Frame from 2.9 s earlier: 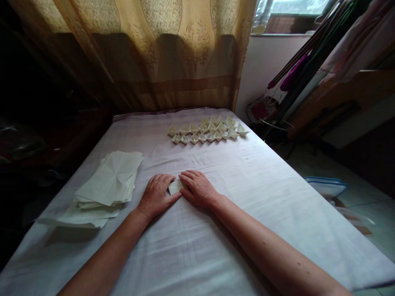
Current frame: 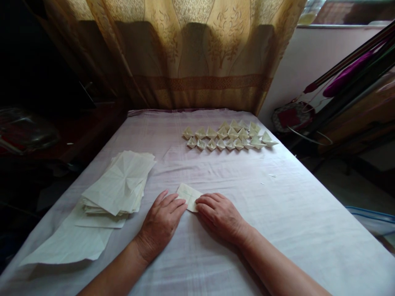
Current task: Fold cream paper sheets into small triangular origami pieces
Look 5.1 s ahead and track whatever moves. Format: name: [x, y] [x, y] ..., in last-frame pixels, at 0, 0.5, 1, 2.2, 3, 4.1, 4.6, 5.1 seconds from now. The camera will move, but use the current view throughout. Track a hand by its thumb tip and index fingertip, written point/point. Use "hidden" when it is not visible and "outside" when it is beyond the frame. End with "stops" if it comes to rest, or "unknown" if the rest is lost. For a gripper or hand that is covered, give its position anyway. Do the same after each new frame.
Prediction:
left hand: [178, 211]/[189, 206] [175, 213]/[186, 209] [179, 212]/[186, 211] [176, 213]/[186, 209] [181, 212]/[182, 215] [179, 209]/[177, 214] [173, 204]/[180, 198] [172, 203]/[178, 201]
right hand: [198, 209]/[195, 211] [196, 211]/[190, 208] [194, 207]/[190, 207] [197, 203]/[199, 205] [195, 212]/[192, 213] [195, 201]/[192, 190] stops

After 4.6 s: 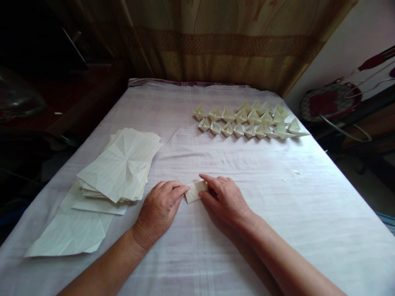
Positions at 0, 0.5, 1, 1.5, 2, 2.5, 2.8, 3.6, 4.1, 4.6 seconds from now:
small folded cream paper: [195, 191] [193, 191] [194, 191] [194, 191] [193, 191] [195, 190] [195, 190] [200, 194] [203, 199] [200, 197]
left hand: [180, 194]/[189, 188] [180, 193]/[186, 191] [188, 197]/[186, 193] [186, 199]/[185, 192] [189, 198]/[185, 194] [187, 199]/[185, 193] [184, 197]/[184, 191] [189, 205]/[193, 202] [185, 201]/[196, 185] [184, 205]/[196, 205]
right hand: [202, 191]/[198, 177] [202, 190]/[201, 180] [202, 190]/[201, 180] [202, 190]/[201, 179] [200, 190]/[203, 193] [203, 191]/[206, 192] [207, 189]/[206, 190] [210, 201]/[205, 205] [214, 206]/[206, 209] [212, 210]/[205, 208]

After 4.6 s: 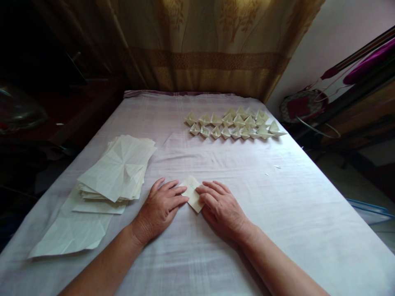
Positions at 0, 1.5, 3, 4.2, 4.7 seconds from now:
left hand: [178, 202]/[189, 201] [177, 207]/[191, 203] [181, 205]/[191, 200] [178, 204]/[190, 199] [188, 204]/[193, 199]
right hand: [203, 204]/[197, 203] [202, 194]/[202, 201] [198, 196]/[200, 198] [200, 212]/[195, 206] [206, 198]/[200, 191]

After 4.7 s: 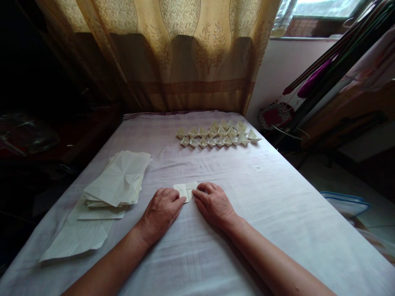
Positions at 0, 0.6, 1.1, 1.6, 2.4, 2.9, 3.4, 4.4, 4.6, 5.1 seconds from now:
left hand: [181, 204]/[186, 200] [185, 207]/[187, 205] [187, 197]/[183, 200] [185, 194]/[184, 194] stops
right hand: [197, 198]/[192, 193] [190, 207]/[192, 196] [193, 202]/[192, 195] [194, 201]/[191, 194] [195, 204]/[191, 193] [196, 200]/[191, 194] [193, 202]/[191, 194] [193, 202]/[189, 194] [193, 203]/[189, 194] [201, 206]/[190, 199]

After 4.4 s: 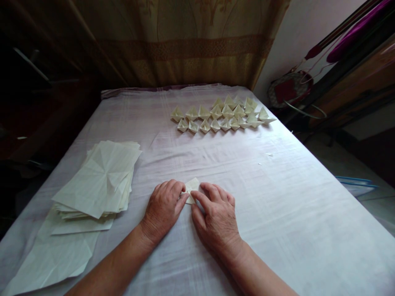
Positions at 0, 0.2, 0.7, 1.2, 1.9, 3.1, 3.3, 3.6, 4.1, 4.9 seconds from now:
left hand: [186, 193]/[183, 195] [188, 191]/[184, 195] [187, 191]/[184, 195] [187, 191]/[184, 195] [184, 189]/[182, 193] [181, 214]/[188, 202] [181, 213]/[189, 202] [181, 214]/[188, 201] [181, 213]/[188, 201] [174, 216]/[182, 202]
right hand: [196, 203]/[191, 194] [196, 204]/[190, 194] [206, 208]/[192, 200] [203, 214]/[192, 207] [202, 218]/[192, 209] [202, 216]/[189, 205] stops

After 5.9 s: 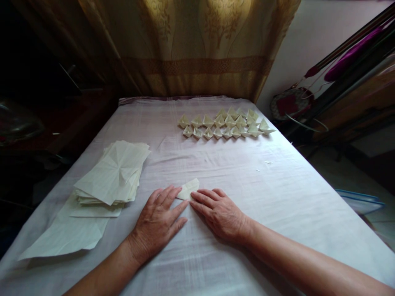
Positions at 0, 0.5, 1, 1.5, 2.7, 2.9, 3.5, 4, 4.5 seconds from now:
small folded cream paper: [188, 189] [188, 191] [188, 190] [188, 191] [192, 190] [193, 190] [191, 190] [193, 185] [195, 183]
left hand: [184, 215]/[188, 200] [175, 209]/[181, 199] [185, 211]/[189, 200] [184, 211]/[187, 202] [194, 202]/[191, 193] [197, 204]/[190, 196] [183, 200]/[188, 195] [185, 187]/[192, 190] [195, 201]/[194, 193]
right hand: [201, 215]/[188, 203] [202, 215]/[190, 203] [199, 214]/[186, 200] [200, 211]/[192, 205] [203, 202]/[196, 184] [200, 198]/[196, 181] [212, 193]/[205, 180] [208, 186]/[201, 176] [206, 180]/[196, 172]

